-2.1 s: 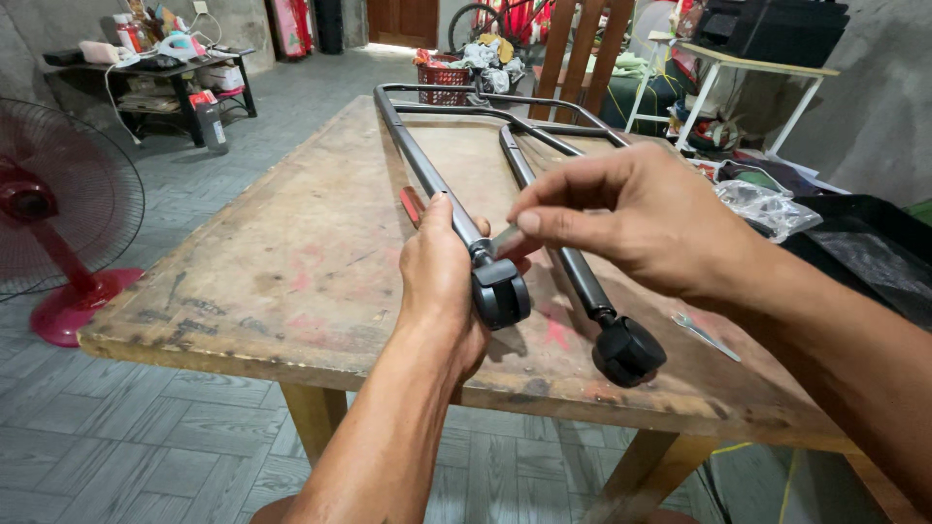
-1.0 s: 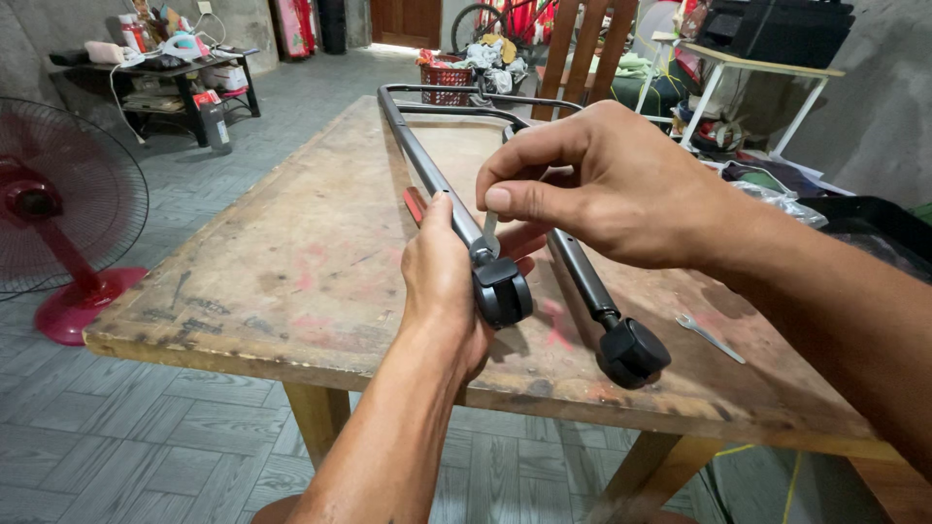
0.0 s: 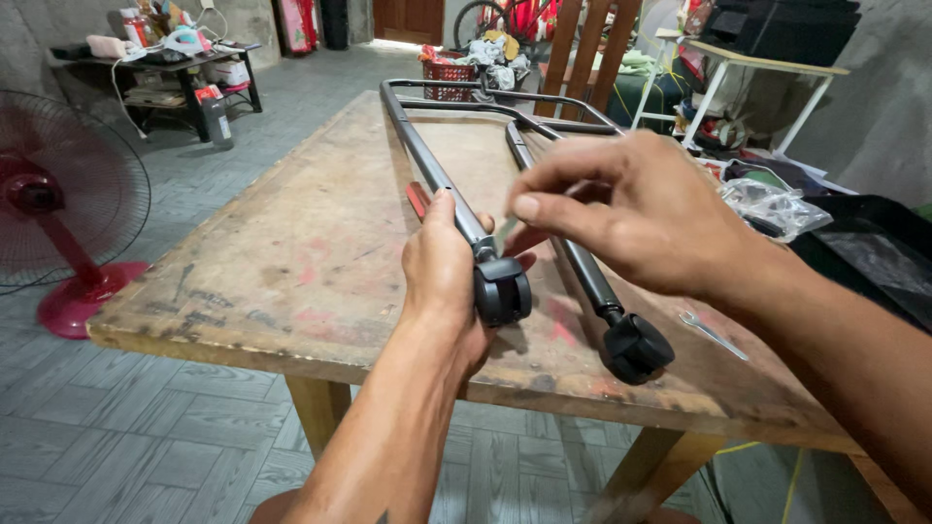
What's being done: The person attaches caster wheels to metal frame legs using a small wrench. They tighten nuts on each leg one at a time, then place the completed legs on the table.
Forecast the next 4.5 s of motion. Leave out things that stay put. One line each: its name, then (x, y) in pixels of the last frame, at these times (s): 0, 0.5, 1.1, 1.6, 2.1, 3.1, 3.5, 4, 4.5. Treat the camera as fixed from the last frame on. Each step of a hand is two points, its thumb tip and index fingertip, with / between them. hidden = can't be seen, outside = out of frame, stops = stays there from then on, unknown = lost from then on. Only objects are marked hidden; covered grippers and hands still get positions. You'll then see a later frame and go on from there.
small flat metal wrench: (504, 233) hidden hidden (502, 213) (489, 219) (501, 221) (507, 230) hidden hidden
right hand: (525, 213)/(515, 215) (517, 295)/(502, 283) (528, 296)/(520, 278) (516, 175)/(506, 193) (495, 184)/(488, 188) (515, 196)/(499, 201) (533, 212)/(527, 222) (519, 305)/(501, 287) (528, 301)/(509, 284)

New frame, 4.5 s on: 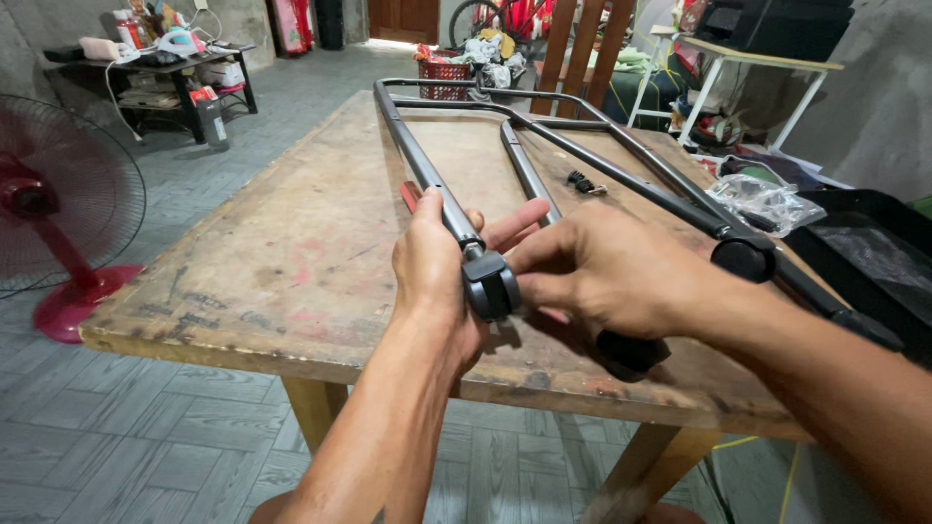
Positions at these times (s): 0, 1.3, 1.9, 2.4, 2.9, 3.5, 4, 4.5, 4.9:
small flat metal wrench: hidden hidden (507, 250) (499, 240) (502, 243) (500, 244) (503, 251) (496, 226) (490, 225)
right hand: (525, 298)/(506, 281) (499, 305)/(503, 291) (521, 261)/(498, 248) (519, 238)/(500, 226) (520, 247)/(500, 229) (515, 250)/(492, 232) (525, 262)/(496, 239) (518, 215)/(506, 211) (511, 210)/(491, 205)

